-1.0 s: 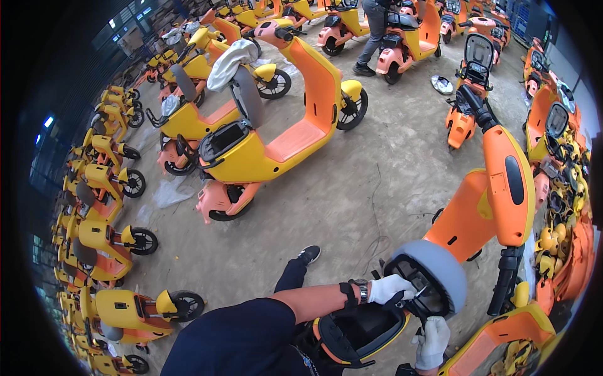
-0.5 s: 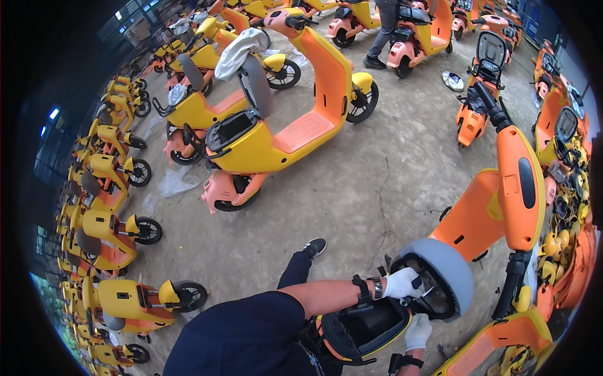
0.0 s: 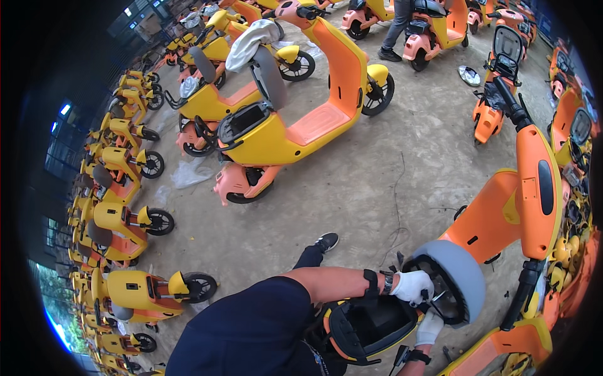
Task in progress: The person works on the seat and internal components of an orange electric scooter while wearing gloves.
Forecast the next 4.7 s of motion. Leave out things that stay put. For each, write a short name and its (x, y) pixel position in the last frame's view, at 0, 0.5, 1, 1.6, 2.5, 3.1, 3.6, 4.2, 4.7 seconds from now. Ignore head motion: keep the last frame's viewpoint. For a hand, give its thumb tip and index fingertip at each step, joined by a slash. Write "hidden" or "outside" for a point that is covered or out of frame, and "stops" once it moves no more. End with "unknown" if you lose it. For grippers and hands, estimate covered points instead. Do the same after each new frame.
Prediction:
left hand: (421, 303)/(429, 299) (427, 298)/(435, 295) (427, 296)/(436, 293) (428, 300)/(434, 297) (430, 304)/(432, 300) (431, 305)/(434, 301) (425, 296)/(433, 293) (421, 288)/(425, 288) (409, 283)/(408, 280)
right hand: (431, 309)/(430, 311) (434, 316)/(440, 309) (435, 298)/(434, 294) (428, 300)/(427, 299) (429, 304)/(429, 301) (436, 305)/(432, 306) (431, 301)/(426, 301) (432, 302)/(430, 300) (433, 315)/(438, 316)

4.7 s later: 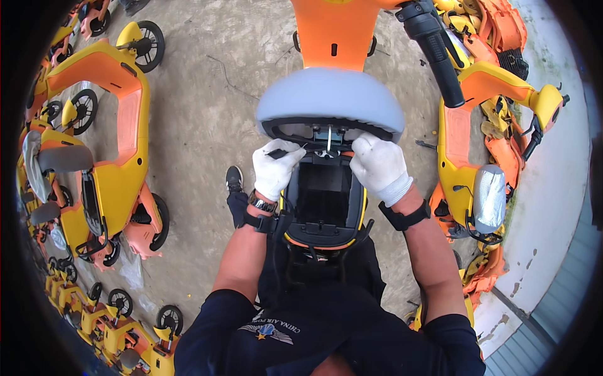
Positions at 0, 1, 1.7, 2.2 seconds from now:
gray padded scooter seat: (331, 107) (334, 109) (310, 99) (328, 93)
left hand: (303, 152)/(299, 151) (274, 142)/(269, 136) (287, 83)/(268, 49) (239, 183)/(229, 171)
right hand: (360, 155)/(365, 152) (372, 198)/(371, 196) (391, 219)/(390, 219) (396, 294)/(395, 295)

